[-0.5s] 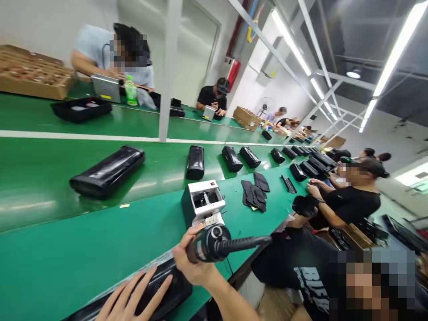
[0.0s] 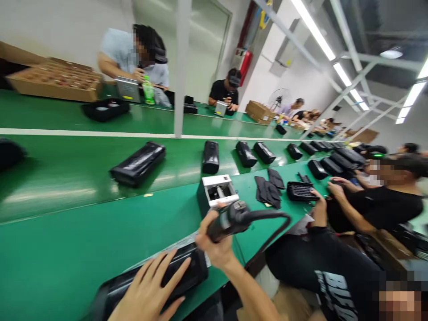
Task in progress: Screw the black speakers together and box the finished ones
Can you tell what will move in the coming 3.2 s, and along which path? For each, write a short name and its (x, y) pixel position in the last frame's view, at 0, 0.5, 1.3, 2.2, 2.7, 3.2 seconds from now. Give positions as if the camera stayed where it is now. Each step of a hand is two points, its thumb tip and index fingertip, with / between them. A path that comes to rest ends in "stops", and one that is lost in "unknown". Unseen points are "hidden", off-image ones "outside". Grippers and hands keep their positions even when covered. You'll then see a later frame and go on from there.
black speaker: (152, 285) (151, 297) (159, 296) (171, 289) (166, 293) (150, 301)
black corded electric screwdriver: (226, 222) (263, 185) (237, 207) (228, 222) (224, 228) (279, 191)
left hand: (174, 291)/(190, 262) (176, 300)/(187, 272) (183, 308)/(187, 290) (185, 313)/(189, 289) (184, 307)/(187, 288) (175, 301)/(185, 285)
right hand: (195, 242)/(207, 216) (238, 187)/(253, 175) (179, 227)/(203, 192) unknown

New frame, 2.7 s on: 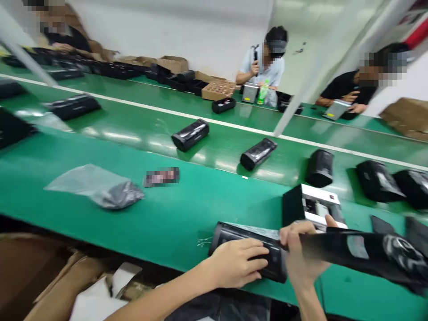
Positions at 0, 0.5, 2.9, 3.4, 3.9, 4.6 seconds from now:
black speaker: (249, 252) (242, 248) (239, 247) (242, 247) (248, 250) (247, 245)
black corded electric screwdriver: (348, 249) outside hidden outside (381, 267) (271, 185)
left hand: (261, 276)/(264, 264) (258, 264)/(265, 260) (255, 269)/(261, 264) (257, 266)/(263, 260) (261, 276)/(265, 264) (263, 274)/(262, 269)
right hand: (288, 229)/(312, 223) (392, 225)/outside unknown

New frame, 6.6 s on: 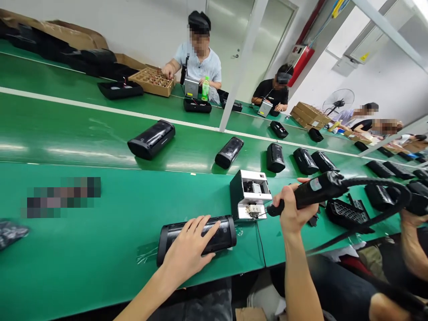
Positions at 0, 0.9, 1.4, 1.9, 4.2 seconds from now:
black corded electric screwdriver: (309, 193) (335, 270) (291, 261) hidden (354, 215)
left hand: (210, 248)/(219, 222) (213, 251)/(219, 224) (215, 256)/(220, 227) (213, 250)/(219, 225) (207, 259)/(220, 228)
right hand: (285, 185)/(297, 181) (308, 269)/(323, 242) (253, 250)/(265, 251) unknown

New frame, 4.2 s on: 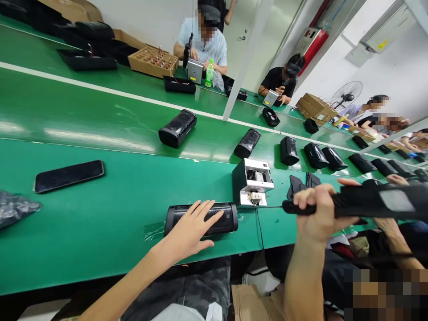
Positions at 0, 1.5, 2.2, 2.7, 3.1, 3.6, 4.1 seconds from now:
black corded electric screwdriver: (358, 202) (327, 186) (313, 181) (238, 292) (231, 274) (224, 253) (362, 258)
left hand: (208, 240)/(222, 212) (182, 233)/(178, 209) (182, 233)/(177, 209) (184, 236)/(178, 209) (184, 236)/(179, 209) (178, 233)/(177, 214) (179, 231)/(176, 210)
right hand: (316, 183)/(338, 180) (298, 173)/(314, 174) (288, 173)/(300, 172) (212, 301)/(236, 273) (193, 261)/(212, 246) (169, 237)/(188, 243) (300, 206)/(324, 206)

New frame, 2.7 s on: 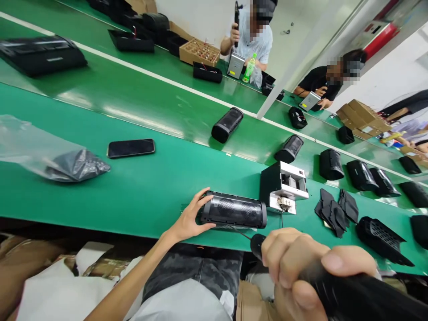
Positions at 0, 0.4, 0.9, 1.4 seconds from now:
black corded electric screwdriver: (341, 290) (320, 271) (254, 247) outside
right hand: (305, 289)/(333, 272) (266, 247)/(290, 239) (205, 218)/(221, 229) (375, 224)/(409, 231)

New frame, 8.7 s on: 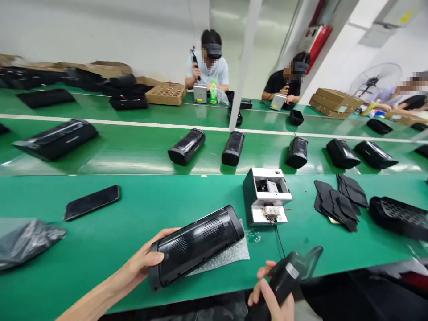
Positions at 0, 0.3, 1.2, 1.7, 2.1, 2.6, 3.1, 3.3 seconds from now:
black speaker: (196, 245) (207, 247) (205, 249) (203, 246) (202, 245) (201, 248) (203, 245) (205, 249)
black corded electric screwdriver: (278, 287) (267, 268) (260, 262) (254, 255) (254, 257) (256, 254) (353, 294) outside
left hand: (165, 250)/(182, 232) (183, 243)/(191, 228) (202, 266)/(216, 219) (202, 256)/(209, 219) (200, 256)/(208, 219) (196, 258)/(207, 220) (200, 262)/(214, 220) (204, 268)/(218, 221)
right hand: (264, 276)/(268, 265) (256, 253)/(255, 244) (248, 257)/(249, 248) (245, 263)/(244, 249) (244, 263)/(243, 249) (246, 260)/(244, 249) (327, 296)/(320, 276) outside

